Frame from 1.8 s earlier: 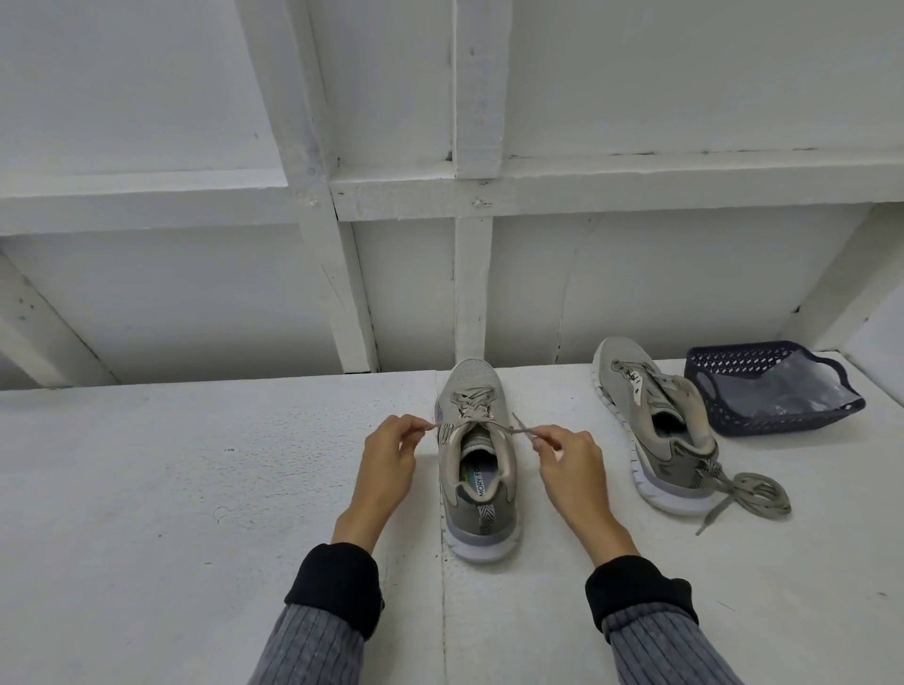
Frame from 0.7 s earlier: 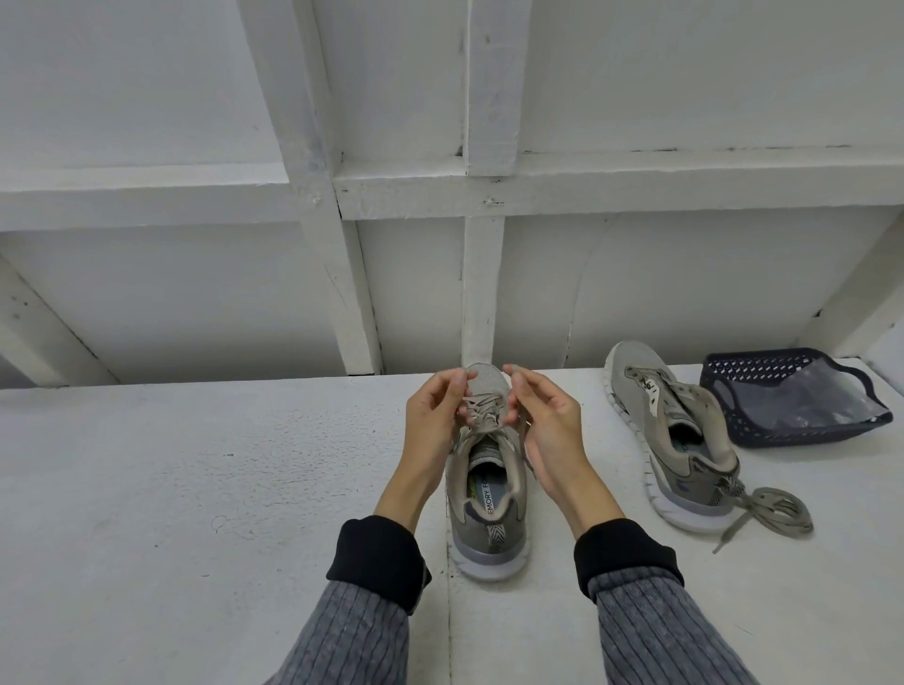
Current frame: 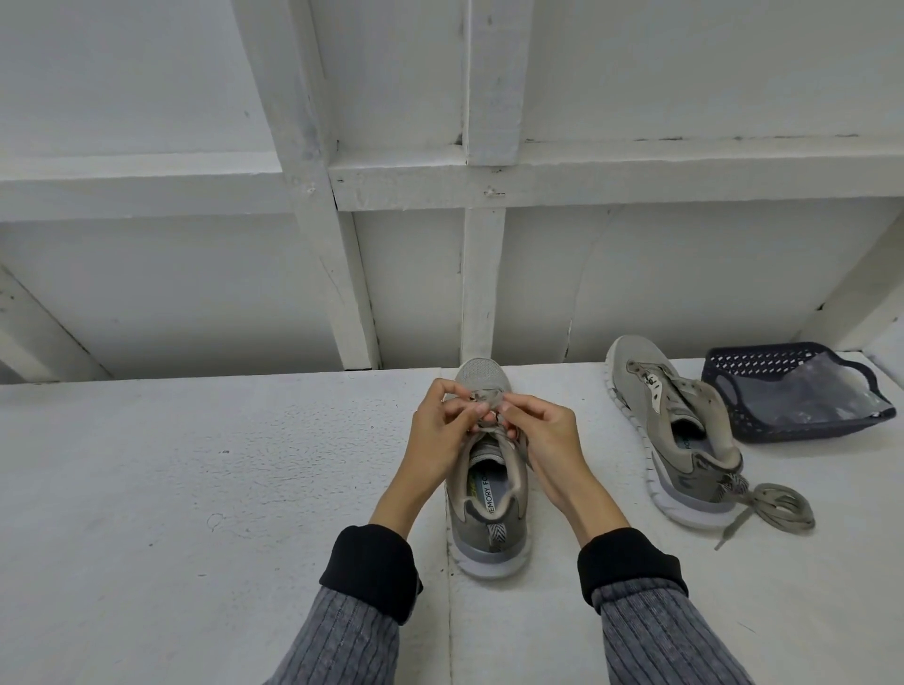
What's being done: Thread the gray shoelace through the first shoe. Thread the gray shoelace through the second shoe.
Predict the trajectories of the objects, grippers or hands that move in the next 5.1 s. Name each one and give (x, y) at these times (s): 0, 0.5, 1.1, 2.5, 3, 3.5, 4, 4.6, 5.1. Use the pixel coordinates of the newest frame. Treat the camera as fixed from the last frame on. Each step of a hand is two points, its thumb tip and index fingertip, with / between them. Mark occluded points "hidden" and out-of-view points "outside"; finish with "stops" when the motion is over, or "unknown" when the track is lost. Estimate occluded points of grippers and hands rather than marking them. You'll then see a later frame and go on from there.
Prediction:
gray sneaker: (487, 475) (487, 475) (487, 475) (487, 475) (492, 462) (442, 455) (378, 442) (382, 454) (382, 454)
gray sneaker: (674, 429) (674, 429) (674, 429) (674, 429) (674, 429) (660, 433) (588, 427) (597, 417) (587, 424)
gray shoelace: (489, 411) (489, 412) (483, 412) (486, 425) (373, 413) stops
gray shoelace: (775, 507) (775, 507) (775, 507) (775, 507) (775, 507) (775, 507) (775, 507) (747, 494) (701, 502)
left hand: (485, 403)/(472, 398) (482, 407)/(490, 416) (470, 403)/(483, 400) (423, 429)/(430, 431) (521, 499)/(499, 481) (461, 493)/(429, 480) (399, 490)/(372, 475) (658, 465)/(633, 459) (622, 472)/(613, 470)
right hand: (500, 408)/(493, 396) (501, 399)/(488, 394) (503, 414)/(495, 399) (565, 430)/(561, 428) (666, 449)/(664, 421) (642, 487)/(650, 460) (562, 491)/(572, 462) (775, 491)/(765, 475) (730, 508)/(720, 497)

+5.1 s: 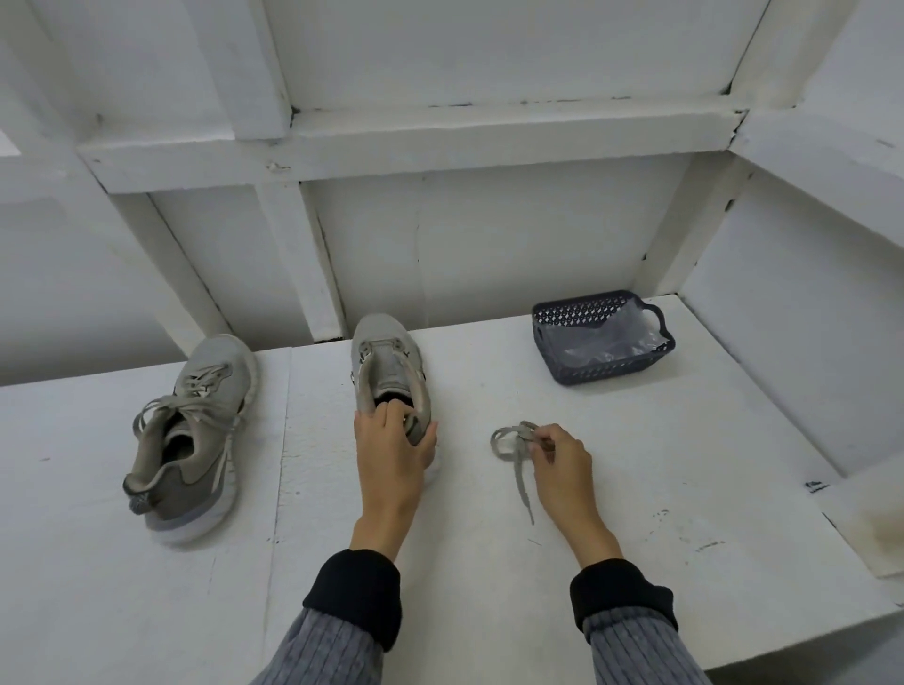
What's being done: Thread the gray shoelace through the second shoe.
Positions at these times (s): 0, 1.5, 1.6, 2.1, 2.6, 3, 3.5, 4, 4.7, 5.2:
gray sneaker: (391, 387) (367, 415) stops
gray shoelace: (517, 442) (463, 363) (470, 367) (423, 380) (437, 358) (457, 357) (463, 358) (470, 356) (471, 357) (460, 363)
left hand: (433, 427)/(415, 426) (338, 323)/(347, 338) (327, 323)/(339, 335) (338, 326)/(351, 331) (336, 329)/(334, 322) (427, 339)/(430, 338) (405, 334)/(415, 340) (304, 313)/(320, 328) (448, 360)/(460, 349) (446, 354)/(447, 360)
right hand: (532, 444)/(523, 437) (488, 375)/(477, 365) (495, 379)/(485, 367) (461, 393)/(460, 373) (446, 359)/(443, 368) (464, 343)/(457, 344) (481, 339)/(474, 342) (537, 376)/(529, 378) (479, 352)/(469, 351) (471, 358)/(461, 353)

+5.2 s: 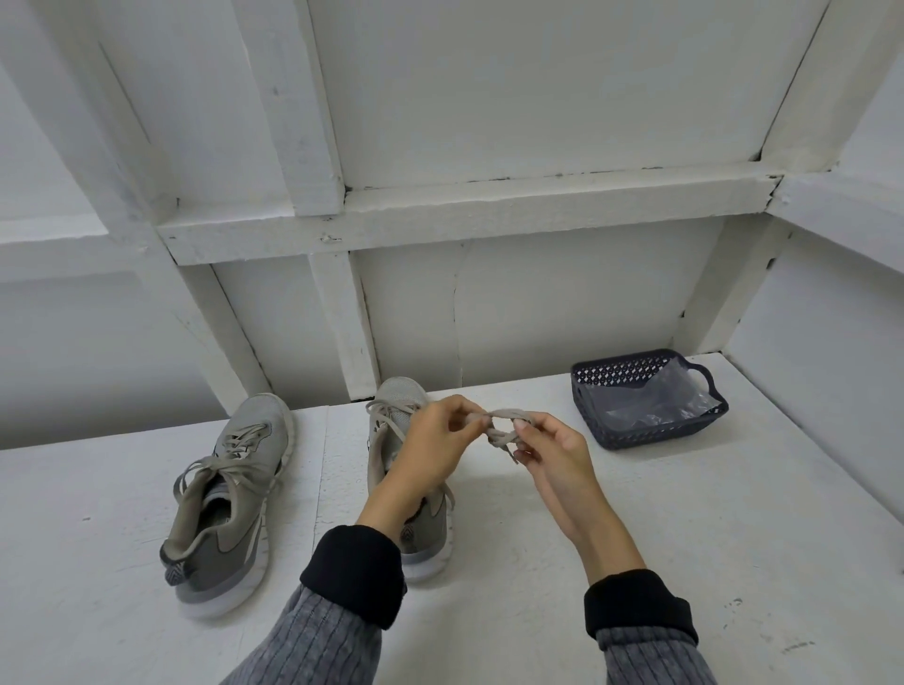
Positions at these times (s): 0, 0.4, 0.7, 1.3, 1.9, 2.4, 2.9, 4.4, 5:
gray shoelace: (501, 427) (498, 420) (447, 420) (493, 425) (501, 433) (502, 436) (488, 418) (469, 432) (475, 427)
left hand: (488, 417)/(489, 424) (434, 380)/(450, 399) (450, 390)/(463, 412) (398, 389)/(417, 400) (487, 414)/(491, 410) (487, 419)/(493, 416) (456, 401)/(468, 405) (457, 402)/(464, 409) (434, 387)/(442, 379)
right hand: (514, 422)/(504, 416) (536, 424)/(524, 432) (509, 426)/(511, 411) (500, 433)/(492, 429) (489, 427)/(487, 429) (501, 414)/(498, 424) (507, 419)/(490, 417) (473, 445)/(475, 440) (500, 426)/(496, 430)

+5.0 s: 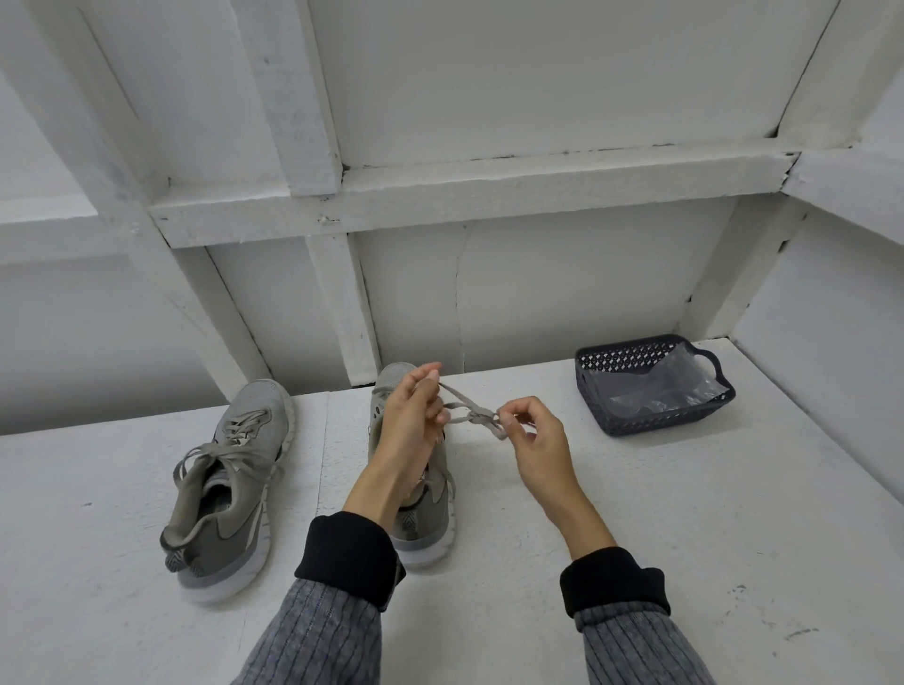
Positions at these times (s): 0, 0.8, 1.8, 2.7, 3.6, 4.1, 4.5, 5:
gray shoelace: (477, 414) (496, 416) (463, 405) (518, 435) (515, 355) (523, 334) (543, 298) (536, 413)
left hand: (436, 373)/(444, 365) (478, 407)/(459, 431) (454, 380)/(472, 388) (470, 395)/(480, 390) (504, 305)/(505, 312) (453, 180)/(454, 197) (383, 162)/(398, 177) (472, 307)/(462, 336)
right hand: (503, 413)/(499, 417) (555, 413)/(550, 392) (470, 433)/(466, 414) (531, 392)/(522, 391) (510, 281)/(513, 295) (590, 156)/(608, 198) (570, 301)/(579, 337) (526, 336)/(515, 357)

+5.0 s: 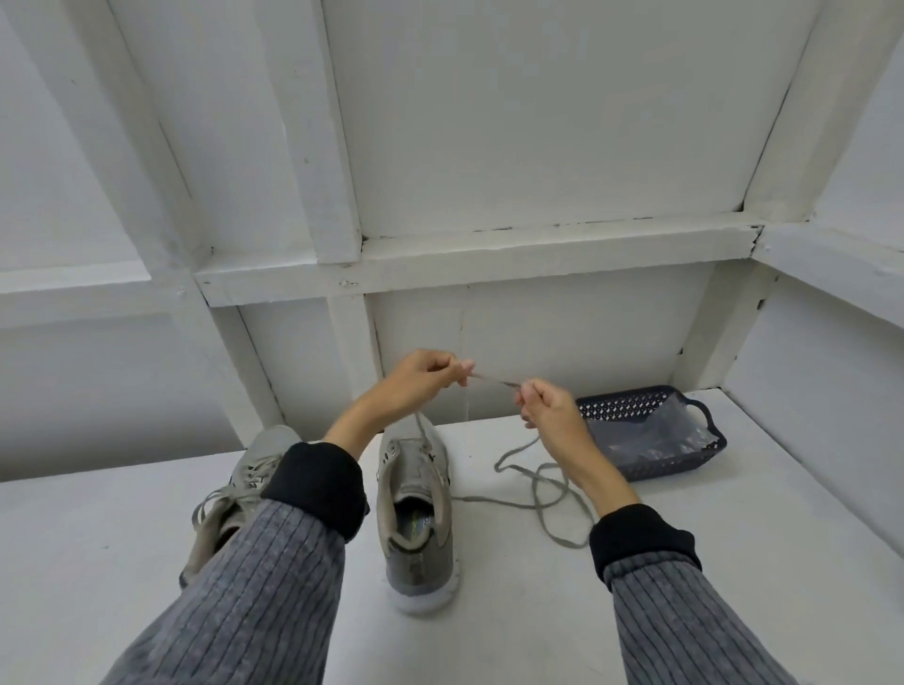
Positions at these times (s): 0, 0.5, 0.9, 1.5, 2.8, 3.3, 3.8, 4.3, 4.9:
gray shoelace: (534, 459) (547, 491) (529, 499) (537, 495) (544, 493) (544, 492) (534, 490) stops
left hand: (475, 361)/(466, 387) (401, 428)/(413, 431) (410, 461)/(410, 482) (424, 467)/(419, 450) (440, 477)/(437, 468) (431, 479)/(431, 468) (408, 467)/(404, 469) (409, 475)/(403, 472) (395, 476)/(402, 475)
right hand: (524, 387)/(514, 406) (468, 463)/(477, 444) (437, 483)/(437, 486) (444, 457)/(436, 477) (451, 467)/(452, 474) (446, 469)/(435, 473) (419, 463)/(415, 465) (423, 459)/(422, 463) (409, 482)/(410, 490)

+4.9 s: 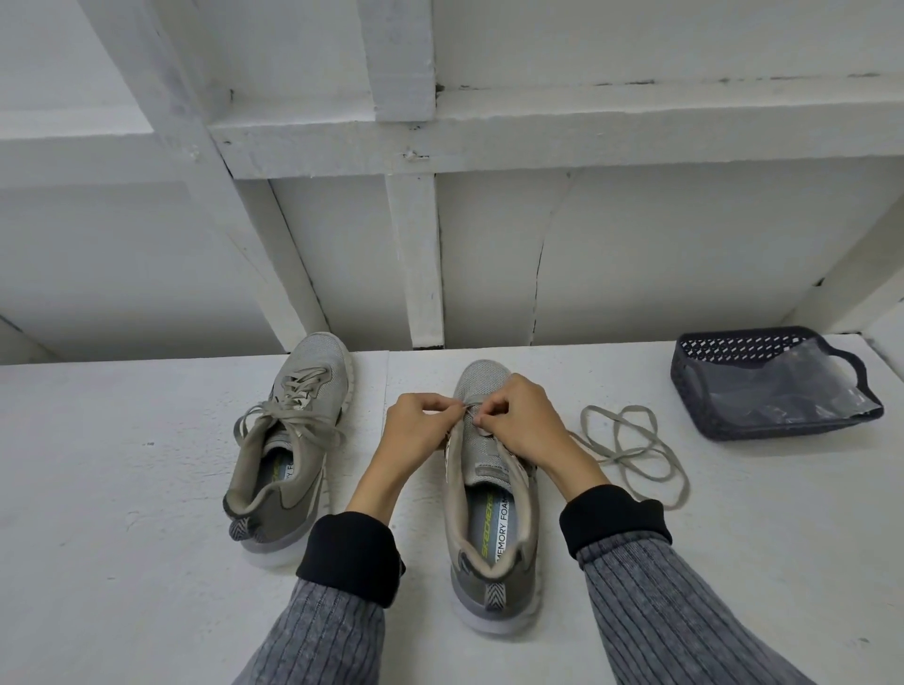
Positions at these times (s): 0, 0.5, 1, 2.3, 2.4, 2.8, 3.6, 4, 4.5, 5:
gray sneaker: (288, 448) (288, 448) (288, 448) (288, 448) (282, 439) (285, 440) (180, 469) stops
gray shoelace: (630, 449) (627, 451) (624, 454) (614, 454) (614, 454) (614, 454) (617, 459) (625, 443) (605, 446) (609, 440)
left hand: (456, 406)/(464, 405) (459, 398)/(460, 404) (404, 379)/(413, 381) (381, 403)/(362, 381) (346, 418)/(320, 395) (312, 457)/(280, 400) (326, 405)/(349, 396) (432, 412)/(430, 428) (352, 385)/(349, 371) (398, 397)/(415, 349)
right hand: (473, 415)/(474, 424) (472, 404)/(470, 407) (495, 443)/(503, 443) (477, 443)/(475, 447) (475, 446)/(473, 451) (469, 433)/(468, 443) (498, 437)/(494, 444) (511, 444)/(509, 455) (469, 433)/(474, 440) (533, 446)/(522, 431)

